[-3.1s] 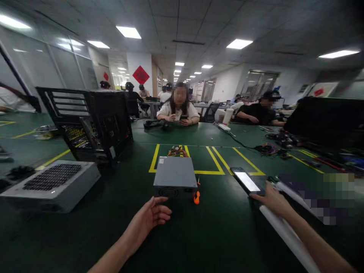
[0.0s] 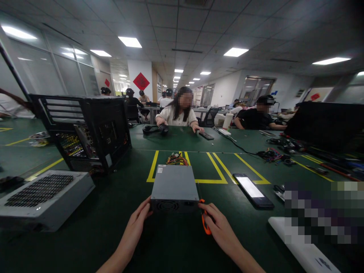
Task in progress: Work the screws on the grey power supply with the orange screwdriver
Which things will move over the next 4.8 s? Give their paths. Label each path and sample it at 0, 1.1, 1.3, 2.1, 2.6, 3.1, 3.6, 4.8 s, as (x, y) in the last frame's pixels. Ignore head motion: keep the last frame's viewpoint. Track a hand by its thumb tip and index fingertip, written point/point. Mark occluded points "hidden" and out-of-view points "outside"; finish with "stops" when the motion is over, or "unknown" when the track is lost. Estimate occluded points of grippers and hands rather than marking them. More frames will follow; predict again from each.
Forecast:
orange and black screwdriver: (205, 219) (205, 220) (205, 220) (207, 213) (214, 219) (214, 219) (217, 218) (217, 272)
left hand: (149, 202)/(152, 197) (148, 203)/(151, 197) (148, 204)/(150, 197) (150, 205)/(151, 198) (150, 204)/(149, 198) (150, 205)/(151, 198) (149, 209)/(150, 198) (175, 211)/(180, 197)
right hand: (206, 214)/(196, 205) (203, 215)/(197, 208) (203, 215)/(197, 208) (205, 217)/(200, 206) (227, 203)/(230, 188) (242, 207)/(250, 193) (222, 226)/(215, 211) (215, 261)/(209, 258)

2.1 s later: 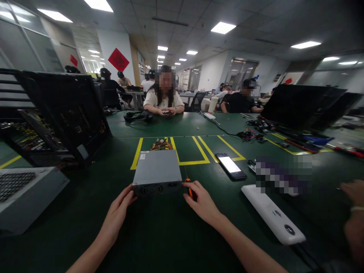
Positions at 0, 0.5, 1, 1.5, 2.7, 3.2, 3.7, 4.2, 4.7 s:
grey power supply with coloured wires: (158, 171) (157, 171) (157, 170) (157, 171) (157, 171) (155, 173) (148, 178) stops
orange and black screwdriver: (190, 190) (196, 194) (196, 194) (199, 192) (196, 236) (189, 171) (179, 171) (174, 246) (174, 248)
left hand: (132, 191)/(134, 184) (132, 190)/(132, 184) (132, 191)/(134, 184) (130, 195)/(132, 184) (156, 193)/(162, 179) (159, 205)/(162, 187) (149, 218)/(152, 203) (148, 201)/(154, 186) (148, 200)/(153, 187)
right hand: (187, 194)/(183, 185) (207, 179)/(210, 166) (220, 181)/(227, 168) (201, 199)/(196, 187) (193, 229)/(189, 227) (185, 167)/(186, 167) (177, 163)/(176, 162) (167, 236)/(161, 237) (165, 240)/(161, 239)

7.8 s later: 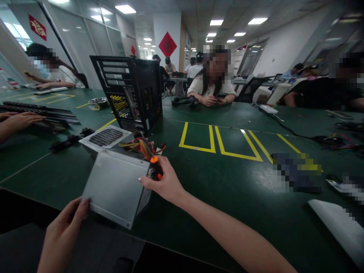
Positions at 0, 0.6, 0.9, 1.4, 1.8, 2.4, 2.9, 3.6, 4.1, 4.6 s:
grey power supply with coloured wires: (117, 187) (198, 173) (200, 175) (203, 170) (235, 127) (220, 155) (221, 154) stops
orange and black screwdriver: (156, 168) (232, 171) (248, 186) (239, 183) (273, 142) (248, 167) (257, 175) (258, 175) (258, 173) (248, 169)
left hand: (92, 203)/(94, 199) (163, 169)/(169, 171) (159, 163)/(170, 161) (185, 167)/(184, 169) (212, 131)/(211, 137) (191, 163)/(192, 159) (100, 173)/(93, 172) (198, 184)/(203, 186) (226, 181)/(236, 180) (204, 158)/(203, 147)
right hand: (140, 182)/(148, 162) (229, 165)/(224, 161) (241, 175)/(235, 169) (232, 177)/(227, 167) (259, 137)/(259, 126) (243, 158)/(240, 158) (249, 167)/(248, 167) (252, 169)/(247, 169) (254, 169)/(247, 169) (247, 164)/(240, 159)

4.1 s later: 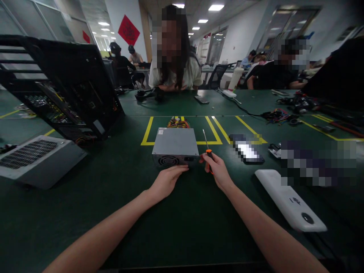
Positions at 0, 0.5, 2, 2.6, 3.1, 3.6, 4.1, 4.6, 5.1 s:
orange and black screwdriver: (209, 159) (200, 156) (220, 150) (223, 167) (211, 183) (204, 187) (200, 200) (183, 217) (181, 212)
left hand: (179, 173)/(188, 170) (156, 155)/(156, 143) (174, 174)/(178, 173) (174, 170)/(176, 171) (175, 169)/(176, 168) (175, 170)/(176, 170) (169, 165)/(170, 165) (170, 169)/(170, 169) (168, 164)/(173, 164)
right hand: (205, 155)/(201, 156) (197, 151)/(194, 147) (218, 151)/(221, 147) (224, 167)/(230, 161) (207, 186)/(211, 177) (200, 191)/(202, 181) (198, 206)/(198, 198) (177, 204)/(178, 206) (180, 199)/(175, 198)

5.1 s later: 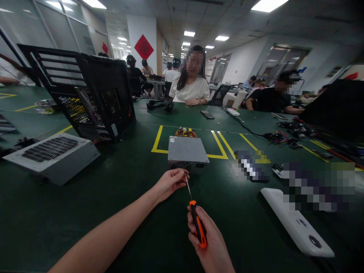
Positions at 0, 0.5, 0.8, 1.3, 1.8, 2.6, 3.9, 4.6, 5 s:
orange and black screwdriver: (197, 221) (197, 223) (199, 218) (204, 206) (196, 219) (199, 219) (205, 207) stops
right hand: (197, 207)/(190, 207) (196, 208)/(192, 207) (199, 205)/(194, 204) (203, 194)/(199, 194) (197, 205)/(191, 206) (200, 204)/(192, 204) (204, 194)/(200, 194) stops

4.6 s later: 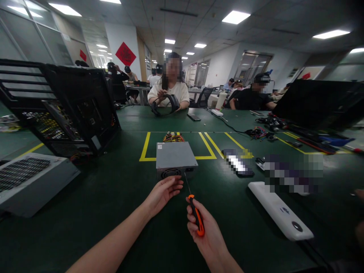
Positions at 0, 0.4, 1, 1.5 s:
orange and black screwdriver: (195, 213) (195, 212) (198, 209) (203, 198)
right hand: (193, 199)/(189, 200) (194, 198)/(190, 199) (197, 198)/(196, 196) (203, 200)/(199, 189)

